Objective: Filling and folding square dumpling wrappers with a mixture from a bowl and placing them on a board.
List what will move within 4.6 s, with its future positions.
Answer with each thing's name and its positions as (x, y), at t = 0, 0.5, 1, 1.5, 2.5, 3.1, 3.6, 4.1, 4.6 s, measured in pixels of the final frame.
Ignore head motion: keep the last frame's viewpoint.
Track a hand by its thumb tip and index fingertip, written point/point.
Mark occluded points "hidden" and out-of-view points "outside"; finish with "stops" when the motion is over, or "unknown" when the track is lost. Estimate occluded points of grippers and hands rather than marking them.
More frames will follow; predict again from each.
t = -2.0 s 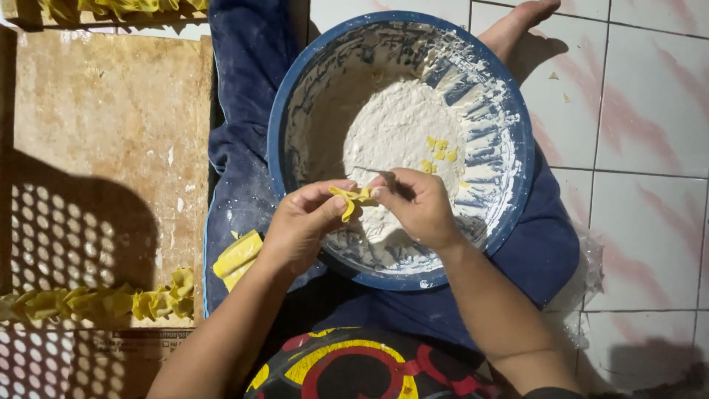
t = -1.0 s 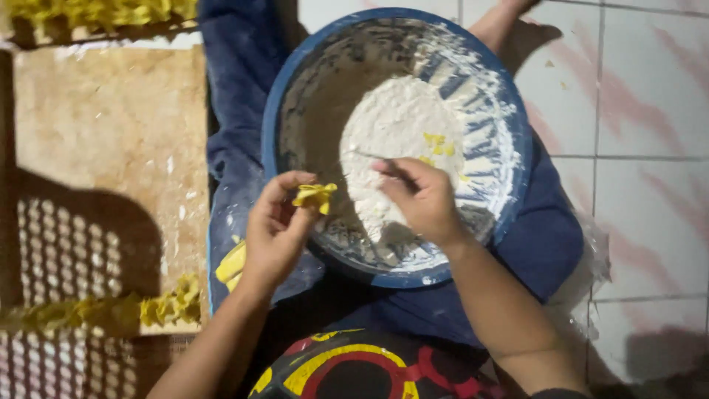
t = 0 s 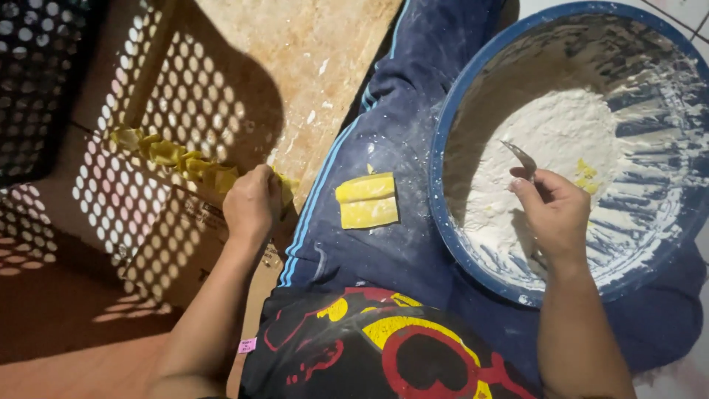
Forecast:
metal fork: (525, 162) (518, 232) (522, 249) (519, 245) (495, 208) (500, 227) (519, 230) (504, 238) (545, 209)
yellow dumpling wrapper: hidden (378, 191) (377, 197) (387, 187) (480, 197) (475, 197) (477, 213) (489, 211) (486, 219)
left hand: (271, 182)/(268, 182) (383, 221)/(382, 216) (372, 211)/(373, 213) (370, 170)/(378, 166) (464, 169)/(481, 167) (457, 162)/(487, 166) (474, 183)/(499, 185) (485, 221)/(492, 205) (491, 219)/(493, 205)
right hand: (517, 187)/(517, 172) (538, 242)/(532, 243) (545, 257)/(538, 262) (535, 255)/(529, 264) (499, 234)/(508, 218) (491, 228)/(511, 210) (510, 217)/(505, 203) (505, 221)/(499, 213) (511, 220)/(508, 212)

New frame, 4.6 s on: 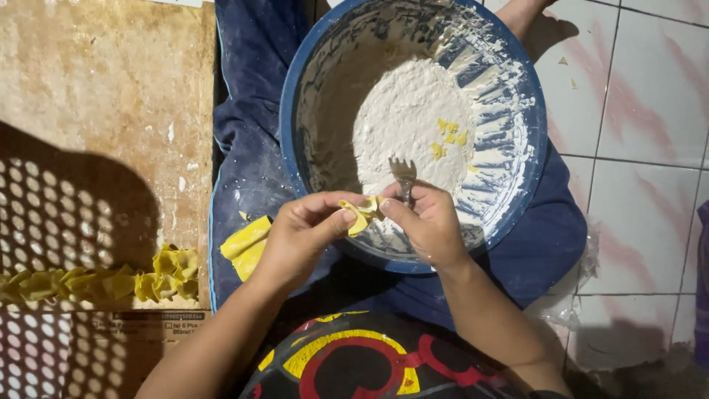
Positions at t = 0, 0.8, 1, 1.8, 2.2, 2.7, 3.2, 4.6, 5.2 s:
metal fork: (405, 183) (388, 215) (391, 186) (404, 203) (409, 220) (409, 225) (398, 221) (376, 213) (362, 220)
yellow dumpling wrapper: (360, 214) (337, 221) (204, 228) hidden hidden hidden hidden hidden hidden
yellow dumpling wrapper: hidden hidden hidden (261, 242) (266, 240) (245, 238) (251, 243) (317, 195) (342, 228)
left hand: (358, 215)/(360, 199) (326, 231)/(330, 202) (207, 234)/(197, 222) (247, 262)/(246, 257) (281, 255)/(277, 256) (224, 238)/(229, 240) (256, 229)/(252, 219) (276, 178)/(304, 180) (331, 201)/(359, 203)
right hand: (383, 205)/(380, 198) (369, 214)/(372, 204) (379, 204)/(375, 190) (425, 207)/(418, 205) (434, 224)/(428, 223) (427, 226)/(421, 231) (414, 221)/(409, 231) (381, 230)/(383, 214) (352, 223)/(355, 200)

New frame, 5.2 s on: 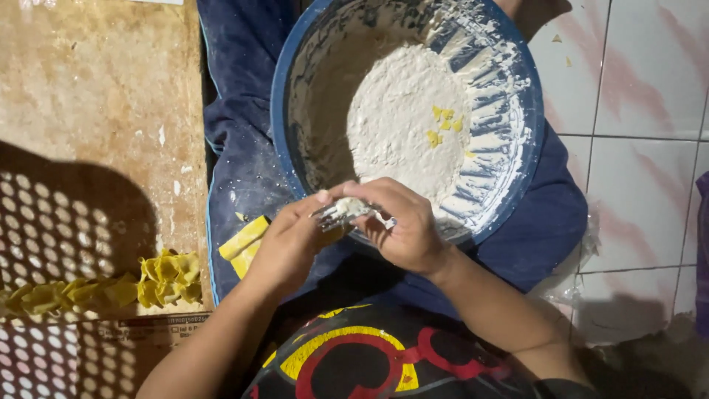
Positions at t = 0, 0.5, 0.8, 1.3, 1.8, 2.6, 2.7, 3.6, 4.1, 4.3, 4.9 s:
metal fork: (354, 211) (367, 210) (372, 195) (375, 188) (375, 203) (385, 168) (391, 167) (414, 205) (419, 197) (418, 210) (426, 217)
yellow dumpling wrapper: (335, 219) (352, 212) (347, 210) (361, 212) (338, 214) (137, 262) stops
yellow dumpling wrapper: hidden hidden hidden hidden hidden (268, 235) (268, 235) (261, 240) (225, 245) (230, 241) (245, 243)
left hand: (323, 192)/(352, 194) (351, 216)/(357, 197) (344, 208)/(348, 191) (360, 213)/(359, 197) (337, 220)/(335, 206) (138, 255)/(126, 260) (141, 258)/(131, 258) (278, 257)/(275, 251) (208, 238)/(215, 233) (216, 231)/(229, 220) (254, 233)/(256, 222)
right hand: (345, 214)/(346, 191) (357, 203)/(356, 200) (364, 202)/(365, 191) (359, 220)/(366, 201) (375, 206)/(368, 198) (378, 188)/(378, 180) (392, 188)/(392, 177) (433, 214)/(433, 219) (441, 204)/(438, 209) (449, 217)/(445, 220) (447, 216)/(440, 222)

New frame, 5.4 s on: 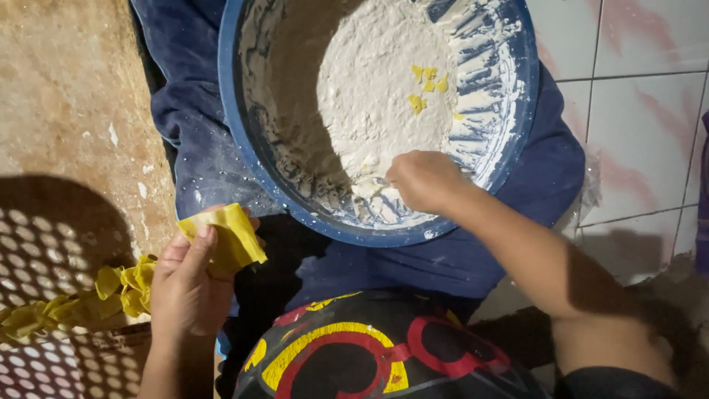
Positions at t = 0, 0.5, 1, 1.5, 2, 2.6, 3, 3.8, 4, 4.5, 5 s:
metal fork: (384, 183) (387, 187) (368, 200) (330, 197) (345, 205) (321, 219) (347, 200) (382, 168) (378, 190) (358, 211) (380, 159)
yellow dumpling wrapper: (224, 239) (226, 237) (277, 202) (295, 197) (288, 193) (290, 223) (306, 207) (327, 221) (327, 223) (323, 237) (200, 234)
left hand: (206, 231)/(223, 210) (203, 228)/(230, 208) (254, 203)/(277, 173) (249, 182)/(288, 176) (243, 179)/(282, 152) (288, 186)/(325, 185) (299, 201)/(315, 176) (319, 213)/(324, 194) (328, 216)/(325, 197) (328, 232)/(326, 198) (234, 221)/(222, 204)
right hand: (408, 182)/(403, 190) (410, 183)/(405, 196) (402, 210)/(390, 202) (356, 206)/(347, 196) (342, 211)/(341, 191) (308, 219)/(303, 188) (320, 196)/(318, 188) (355, 199)/(351, 199) (344, 207)/(343, 199) (336, 213)/(335, 207) (377, 176)/(374, 167)

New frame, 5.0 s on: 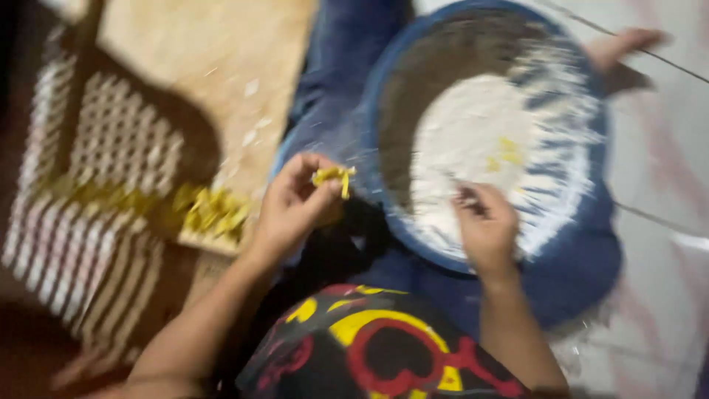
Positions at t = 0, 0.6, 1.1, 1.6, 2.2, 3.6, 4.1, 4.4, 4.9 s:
metal fork: (463, 188) (429, 183) (453, 190) (467, 227) (469, 231) (449, 170) (417, 184) (419, 179) (412, 190)
yellow dumpling wrapper: (332, 180) (150, 199) (159, 207) (169, 214) stops
yellow dumpling wrapper: hidden (310, 210) (310, 210) (319, 207) (297, 189) (404, 202) (394, 188) (391, 182) (395, 181)
left hand: (336, 188)/(332, 171) (172, 201)/(164, 198) (260, 209)/(262, 205) (324, 223)/(323, 220) (280, 184)/(285, 182) (391, 184)/(410, 186) (378, 170)/(398, 159) (370, 164)/(391, 148) (363, 150)/(396, 155)
right hand: (454, 201)/(455, 192) (429, 197)/(429, 193) (466, 204)/(461, 195) (487, 228)/(488, 233) (491, 237)/(492, 246) (431, 197)/(446, 180) (429, 212)/(425, 199) (427, 211)/(419, 197) (427, 205)/(425, 196)

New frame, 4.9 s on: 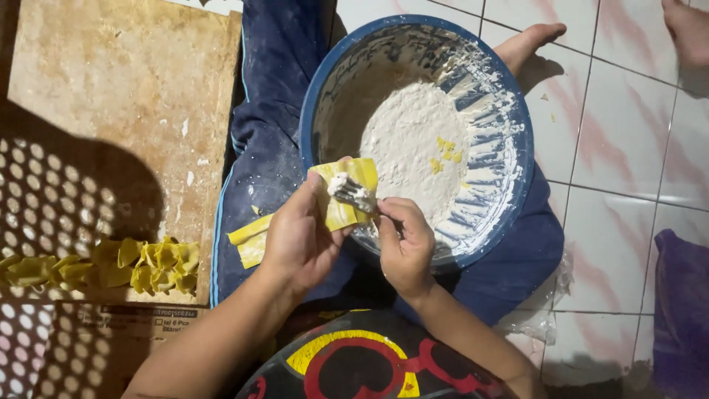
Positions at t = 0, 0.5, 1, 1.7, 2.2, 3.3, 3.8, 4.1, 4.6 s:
metal fork: (363, 199) (389, 199) (368, 211) (374, 219) (378, 216) (376, 206) (381, 193) (376, 186) (396, 187)
yellow dumpling wrapper: (347, 193) (327, 177) (347, 209) (350, 214) (348, 222) (360, 214) (236, 211) (83, 243) hidden
left hand: (310, 167)/(345, 167) (291, 159)/(320, 139) (340, 182)/(367, 185) (343, 212)/(351, 196) (350, 217)/(355, 202) (365, 222)/(372, 205) (240, 218)/(227, 214) (102, 239)/(94, 237) (117, 249)/(104, 248)
right hand: (380, 213)/(377, 204) (385, 212)/(388, 197) (358, 216)/(364, 198) (352, 214)/(356, 204) (365, 209)/(364, 199) (368, 205)/(370, 199) (384, 203)/(377, 197) (378, 201)/(374, 195) (404, 202)/(400, 188)

